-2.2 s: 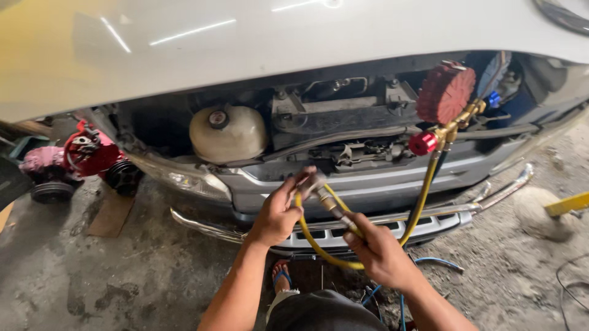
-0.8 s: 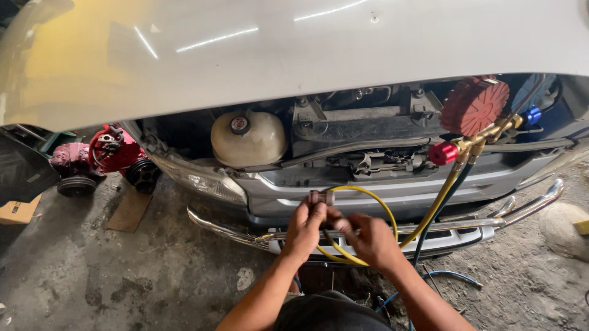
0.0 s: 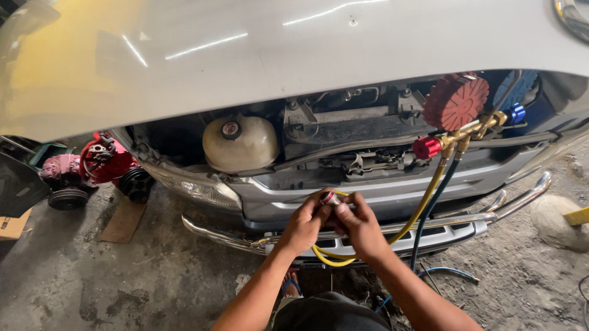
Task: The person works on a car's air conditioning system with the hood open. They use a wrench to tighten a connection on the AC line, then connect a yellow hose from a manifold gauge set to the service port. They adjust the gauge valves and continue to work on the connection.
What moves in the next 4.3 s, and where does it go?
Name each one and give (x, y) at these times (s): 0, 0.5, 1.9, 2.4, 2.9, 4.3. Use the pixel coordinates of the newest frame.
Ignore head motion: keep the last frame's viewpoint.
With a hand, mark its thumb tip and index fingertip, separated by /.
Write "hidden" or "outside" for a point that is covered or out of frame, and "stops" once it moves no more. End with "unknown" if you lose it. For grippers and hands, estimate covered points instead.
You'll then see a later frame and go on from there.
yellow hose with quick coupler: (339, 261) (335, 259) (340, 261) (341, 261) (343, 259) (313, 222)
left hand: (329, 206)/(332, 190) (327, 197)/(331, 180) (330, 196)/(333, 182) (331, 199)/(332, 186) (330, 179)/(332, 164) (266, 147)/(269, 155)
right hand: (347, 200)/(340, 198) (334, 204)/(343, 192) (342, 201)/(340, 197) (336, 209)/(340, 198) (338, 182)/(335, 179) (337, 111)/(350, 94)

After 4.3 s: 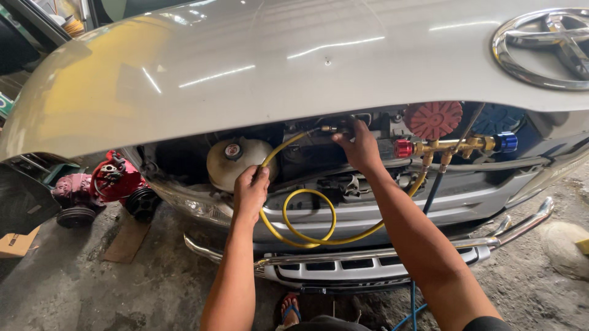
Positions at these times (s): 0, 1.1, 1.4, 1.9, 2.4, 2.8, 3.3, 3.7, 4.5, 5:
yellow hose with quick coupler: (311, 242) (312, 248) (314, 247) (318, 253) (322, 255) (322, 255) (318, 250) stops
left hand: (267, 168)/(270, 176) (273, 180)/(278, 179) (275, 179)/(279, 181) (304, 156)/(294, 142) (336, 138)/(321, 110) (319, 136)/(319, 116) (312, 127)/(314, 116) (325, 124)/(316, 116) (314, 124)/(312, 115) (326, 130)/(323, 117)
right hand: (334, 136)/(347, 120) (334, 132)/(343, 127) (334, 132)/(350, 125) (335, 129)/(352, 131) (338, 132)/(345, 115) (336, 133)/(344, 122) (330, 134)/(335, 122) (334, 129)/(341, 122) (330, 134)/(334, 130) (332, 133)/(338, 130)

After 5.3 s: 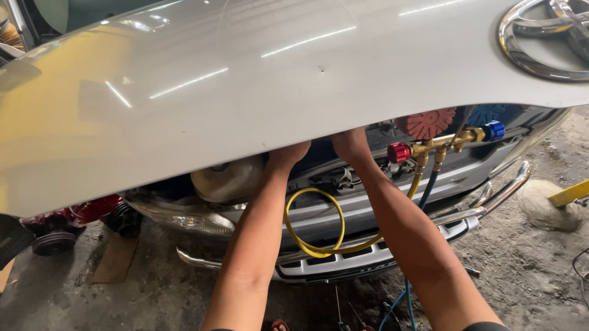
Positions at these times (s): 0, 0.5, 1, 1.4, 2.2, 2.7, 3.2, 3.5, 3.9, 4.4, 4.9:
brass manifold gauge set with red and blue gauges: (445, 137) (445, 137) (445, 137) (445, 137) (445, 137) (445, 137) (445, 137) (445, 137) (441, 133) (471, 151) (427, 127)
left hand: (313, 120)/(309, 107) (318, 122)/(311, 109) (320, 121)/(303, 106) (320, 120)/(302, 105) (320, 120)/(303, 107) (319, 120)/(300, 107) (321, 122)/(305, 109) (321, 121)/(305, 108) (318, 124)/(305, 120) (418, 171)/(409, 139) (366, 111)/(367, 124)
right hand: (328, 129)/(330, 117) (334, 135)/(327, 123) (351, 113)/(340, 129) (333, 114)/(348, 120) (340, 111)/(331, 139) (343, 111)/(328, 130) (343, 113)/(328, 133) (343, 123)/(332, 138) (408, 155)/(456, 134) (461, 171)/(441, 164) (443, 153)/(435, 147)

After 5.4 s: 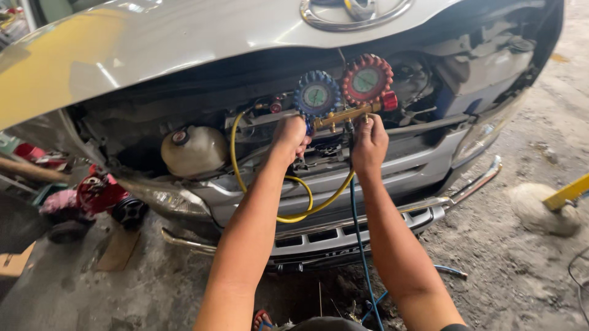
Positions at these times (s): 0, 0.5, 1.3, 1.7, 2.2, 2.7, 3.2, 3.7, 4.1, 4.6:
brass manifold gauge set with red and blue gauges: (344, 106) (346, 106) (355, 107) (380, 96) (375, 98) (371, 100) (366, 103) (359, 106) (349, 110) (352, 103)
left hand: (301, 114)/(310, 127) (301, 121)/(310, 131) (306, 120)/(303, 104) (306, 145)/(319, 162) outside outside (279, 323)/(279, 330) (311, 120)/(308, 103) (301, 115)/(307, 119) (307, 117)/(311, 126)
right hand: (368, 118)/(358, 121) (372, 115)/(359, 126) (372, 122)/(360, 134) (388, 119)/(379, 133) unknown

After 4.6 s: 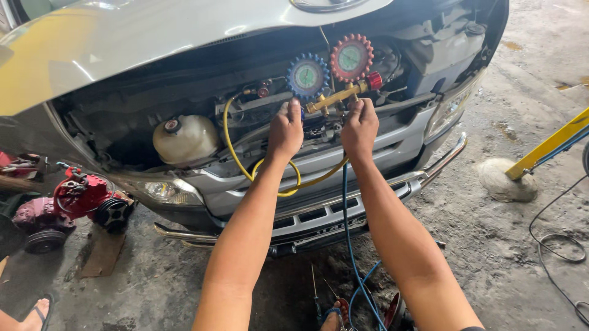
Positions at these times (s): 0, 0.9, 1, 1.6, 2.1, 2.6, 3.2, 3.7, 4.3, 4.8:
brass manifold gauge set with red and blue gauges: (333, 86) (332, 91) (330, 93) (326, 85) (320, 89) (325, 87) (338, 83) (349, 95) (341, 89) (347, 81)
left hand: (295, 99)/(298, 109) (263, 80)/(275, 99) (264, 82)/(272, 103) (291, 86)/(293, 88) (284, 81)/(288, 90) (289, 88)/(291, 92) (270, 180)/(267, 176) (243, 296)/(242, 306) (242, 279)/(242, 286) (244, 165)/(227, 149)
right hand: (358, 100)/(350, 107) (352, 107)/(342, 118) (351, 107)/(341, 118) (369, 91)/(352, 102) (367, 87)/(360, 96) (361, 98)/(368, 86) (334, 106)/(331, 107) (343, 109)/(339, 113) (342, 109)/(336, 112) (346, 104)/(343, 108)

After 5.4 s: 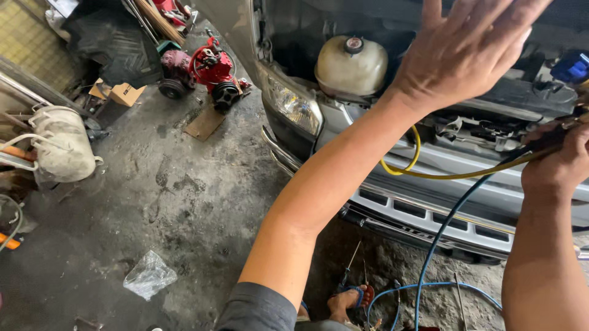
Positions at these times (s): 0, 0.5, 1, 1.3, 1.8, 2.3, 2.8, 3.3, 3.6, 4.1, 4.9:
brass manifold gauge set with red and blue gauges: (578, 83) outside outside outside outside outside outside outside outside outside outside
right hand: outside/(556, 133) outside/(575, 132) (588, 134)/(569, 132) (585, 132)/(570, 127) (584, 131)/(566, 124) (572, 129)/(557, 122) (575, 129)/(560, 124) (579, 127)/(563, 125) (579, 128)/(562, 127) (581, 128)/(565, 125) (582, 128)/(566, 124)

